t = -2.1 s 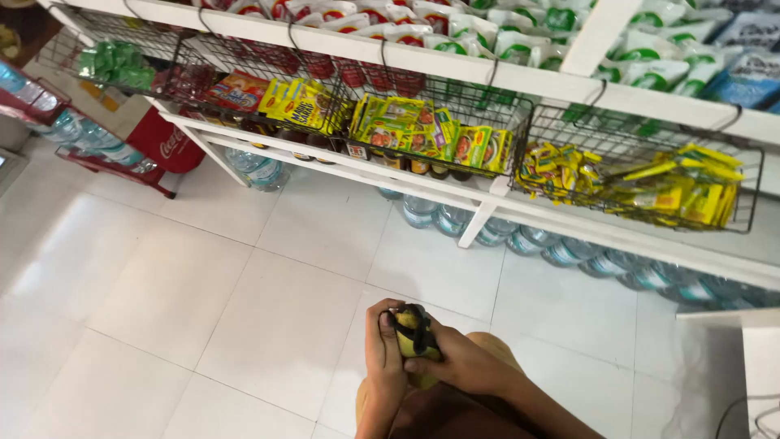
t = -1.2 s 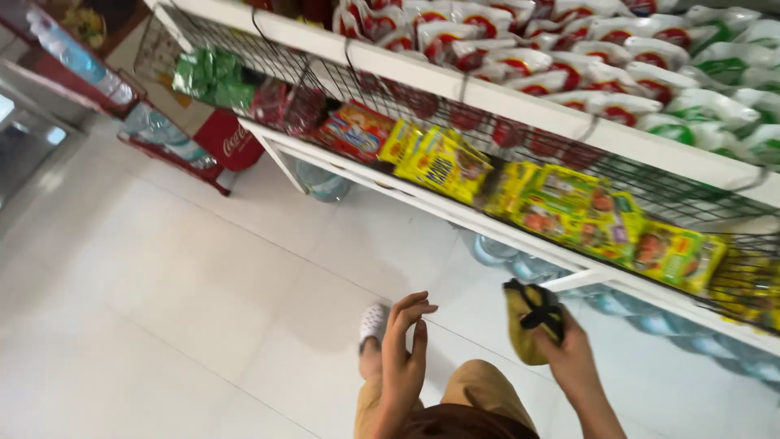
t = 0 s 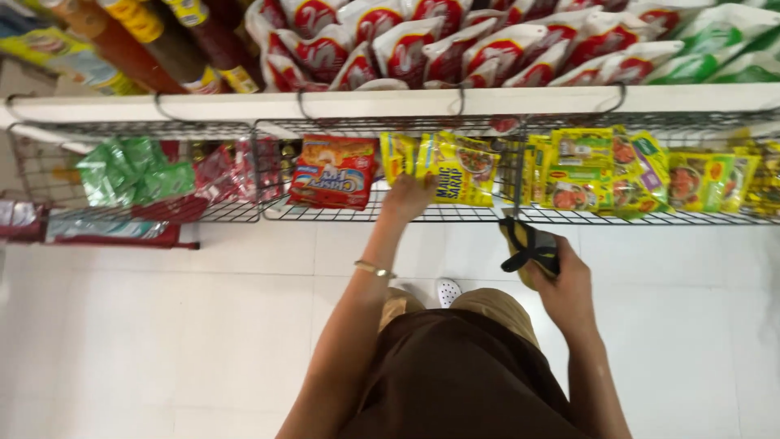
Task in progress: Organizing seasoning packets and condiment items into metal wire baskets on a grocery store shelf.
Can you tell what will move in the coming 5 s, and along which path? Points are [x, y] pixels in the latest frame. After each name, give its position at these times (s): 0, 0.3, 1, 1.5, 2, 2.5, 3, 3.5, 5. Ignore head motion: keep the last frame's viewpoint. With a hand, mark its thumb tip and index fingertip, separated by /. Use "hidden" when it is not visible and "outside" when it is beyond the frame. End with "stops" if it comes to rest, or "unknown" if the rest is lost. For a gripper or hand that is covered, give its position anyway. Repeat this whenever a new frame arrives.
yellow and black cloth: [529, 251] [556, 257] [567, 272] [553, 273] [554, 274] [566, 275] [559, 267] [556, 265] [569, 284]
yellow Magic Sarap packets: [444, 167] [485, 169] [479, 164] [497, 170] [490, 159] [484, 162] [494, 156] [472, 142] [556, 151]
red Crispy Fry packets: [333, 173] [333, 173] [333, 173] [333, 173] [333, 173] [333, 173] [333, 173] [333, 173] [370, 141]
left hand: [438, 176]/[413, 189] [480, 165]/[453, 179] [469, 155]/[449, 173] [489, 160]/[468, 177] [493, 154]/[455, 156] [459, 132]/[454, 147] [501, 167]/[483, 160] [467, 188]/[464, 167] [397, 148]/[403, 111]
right hand: [525, 266]/[540, 243] [554, 274]/[572, 253] [564, 285]/[580, 269] [551, 287]/[565, 268] [550, 286]/[567, 268] [565, 291]/[577, 271] [561, 282]/[573, 260] [559, 280]/[570, 259] [571, 300]/[582, 279]

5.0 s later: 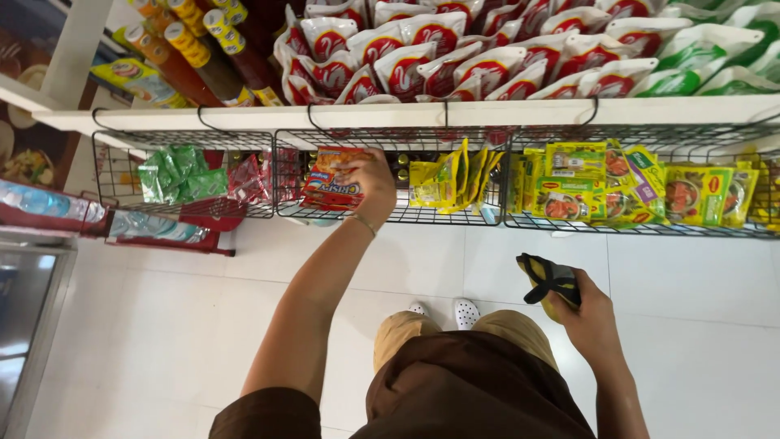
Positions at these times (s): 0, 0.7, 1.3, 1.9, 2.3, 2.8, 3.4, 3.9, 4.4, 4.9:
yellow and black cloth: [548, 283] [536, 282] [534, 295] [532, 298] [531, 294] [531, 294] [531, 297] [536, 299] [535, 295] [538, 291]
red Crispy Fry packets: [338, 178] [334, 186] [355, 175] [417, 154] [430, 173] [430, 187] stops
red and white oyster sauce sachets: hidden hidden hidden [333, 189] [333, 189] [347, 193] [352, 193] [347, 193] [344, 193] [334, 194]
left hand: [365, 180]/[363, 145] [304, 166]/[310, 155] [347, 186]/[350, 154] [419, 161]/[411, 159] [464, 171]/[462, 149] [341, 188]/[325, 160] [368, 193]/[332, 157] [345, 197]/[326, 157] [344, 200]/[338, 173] [344, 191]/[343, 172]
right hand: [553, 299]/[560, 276] [540, 298]/[546, 275] [533, 310]/[544, 286] [534, 310]/[542, 288] [536, 310]/[543, 290] [536, 309]/[542, 288] [536, 314]/[542, 293] [538, 314]/[545, 297] [536, 310]/[544, 293] [540, 304]/[547, 283]

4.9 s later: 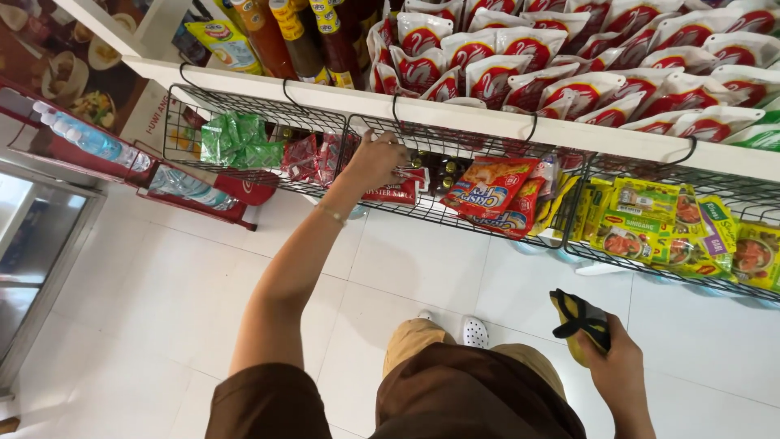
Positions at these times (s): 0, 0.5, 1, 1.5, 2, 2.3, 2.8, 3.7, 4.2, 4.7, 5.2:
yellow and black cloth: [580, 324] [516, 290] [438, 266] [352, 236] [264, 169] [252, 196] [287, 211] [244, 191] [248, 238] [428, 184] [367, 175]
red and white oyster sauce sachets: [392, 183] [414, 175] [380, 255] [266, 209] [246, 190] [240, 160] [209, 181] [198, 169] [192, 163] [166, 180] [171, 207]
left hand: [401, 182]/[403, 163] [399, 180]/[401, 190] [388, 273]/[404, 262] [265, 202]/[290, 190] [240, 164]/[276, 152] [226, 155]/[266, 143] [218, 154]/[258, 131] [229, 167]/[272, 176] [202, 144]/[218, 152] [165, 162]/[186, 165] [165, 185]/[192, 187]
right hand: [581, 338]/[591, 318] [506, 295]/[508, 245] [430, 266]/[431, 238] [336, 233]/[350, 208] [251, 165]/[246, 149] [234, 221]/[223, 182] [243, 212]/[281, 191] [233, 212]/[213, 167] [235, 245]/[241, 217] [430, 193]/[431, 189] [299, 174]/[303, 154]

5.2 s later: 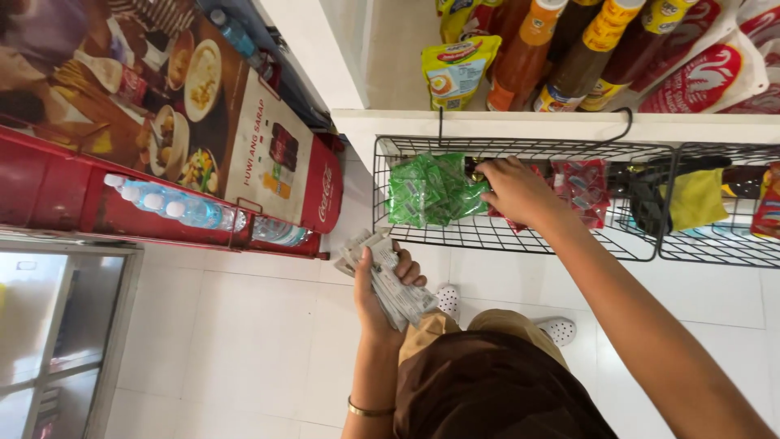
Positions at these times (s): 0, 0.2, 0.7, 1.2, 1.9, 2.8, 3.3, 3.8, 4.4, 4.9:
red and white oyster sauce sachets: [388, 283] [382, 285] [386, 278] [378, 262] [376, 265] [372, 263] [373, 263] [371, 260] [367, 262] [385, 259]
bunch of green sachets: [435, 190] [431, 180] [428, 177] [423, 180] [421, 182] [432, 188] [430, 190] [443, 192] [430, 193] [435, 188]
left hand: [361, 251]/[394, 246] [361, 257]/[392, 252] [371, 257]/[398, 252] [368, 244]/[395, 230] [367, 246]/[394, 236] [362, 242]/[381, 240] [360, 240]/[380, 237] [361, 236]/[382, 237] [342, 240]/[371, 234] [359, 234]/[391, 216]
right hand: [486, 198]/[482, 170] [481, 188]/[480, 167] [471, 192]/[475, 188] [429, 191]/[447, 171] [424, 177]/[428, 157] [463, 186]/[464, 173] [425, 199]/[414, 187] [472, 202]/[489, 190] [441, 201]/[453, 195] [421, 210]/[433, 188]

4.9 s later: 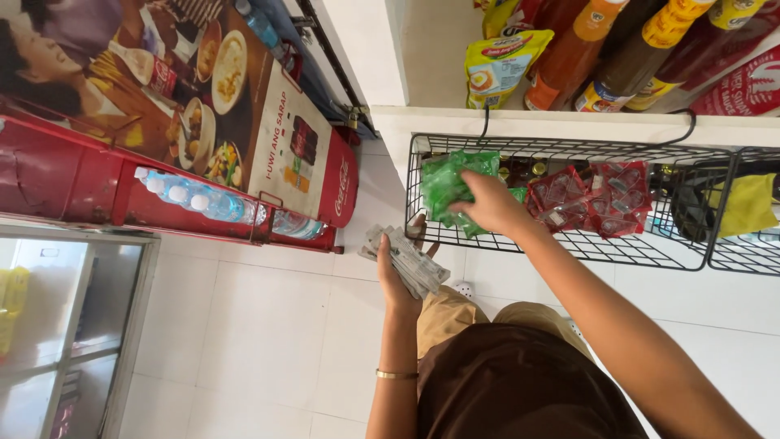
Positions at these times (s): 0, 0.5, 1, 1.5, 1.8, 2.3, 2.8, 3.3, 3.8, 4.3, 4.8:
red and white oyster sauce sachets: [405, 261] [415, 251] [420, 250] [417, 249] [419, 246] [419, 246] [389, 271] [449, 276] [553, 241] [689, 187] [658, 205]
left hand: [379, 236]/[411, 217] [390, 214]/[411, 210] [400, 216]/[416, 216] [400, 212]/[410, 214] [398, 213]/[413, 214] [400, 220]/[415, 218] [377, 247]/[381, 249] [467, 282]/[449, 255] [519, 225]/[503, 242] [643, 219]/[611, 158] [476, 218]/[457, 201]
right hand: [442, 211]/[454, 187] [465, 189]/[479, 186] [478, 166]/[487, 165] [525, 200]/[522, 190] [470, 205]/[492, 189] [440, 200]/[487, 184] [455, 212]/[444, 163] [477, 225]/[460, 201] [557, 291]/[523, 210] [634, 228]/[636, 195] [523, 195]/[520, 173]

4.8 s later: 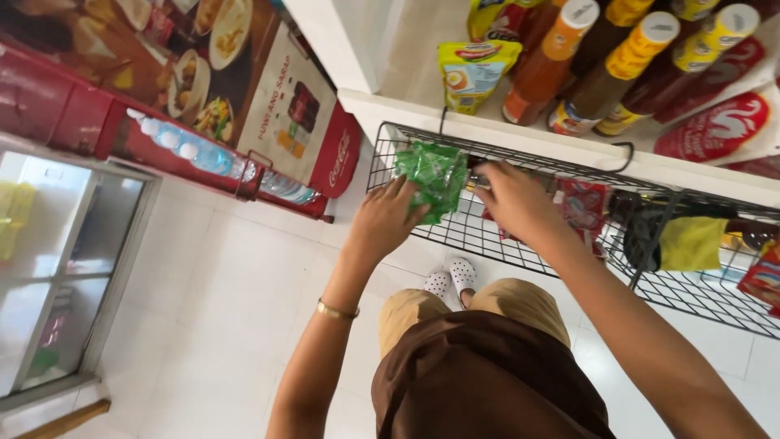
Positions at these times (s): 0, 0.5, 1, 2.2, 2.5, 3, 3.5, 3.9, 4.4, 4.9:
bunch of green sachets: [430, 179] [413, 182] [420, 180] [549, 198] stops
short strip of green sachets: hidden hidden [422, 215] [416, 204] [417, 198] [423, 207] [420, 197] [405, 201] [414, 184] [424, 188]
left hand: [428, 209]/[415, 189] [412, 215]/[411, 206] [423, 228]/[409, 207] [419, 226]/[410, 202] [412, 214]/[407, 176] [389, 204]/[397, 195] [380, 193]/[398, 185] [374, 171]/[383, 161] [372, 192]/[385, 195] [402, 196]/[408, 180]
right hand: [477, 196]/[480, 173] [431, 184]/[424, 162] [430, 199]/[441, 167] [407, 171]/[392, 150] [426, 169]/[414, 158] [450, 217]/[440, 183] [438, 193]/[439, 185] [394, 180]/[400, 170] [432, 164]/[432, 152] [448, 166]/[447, 153]

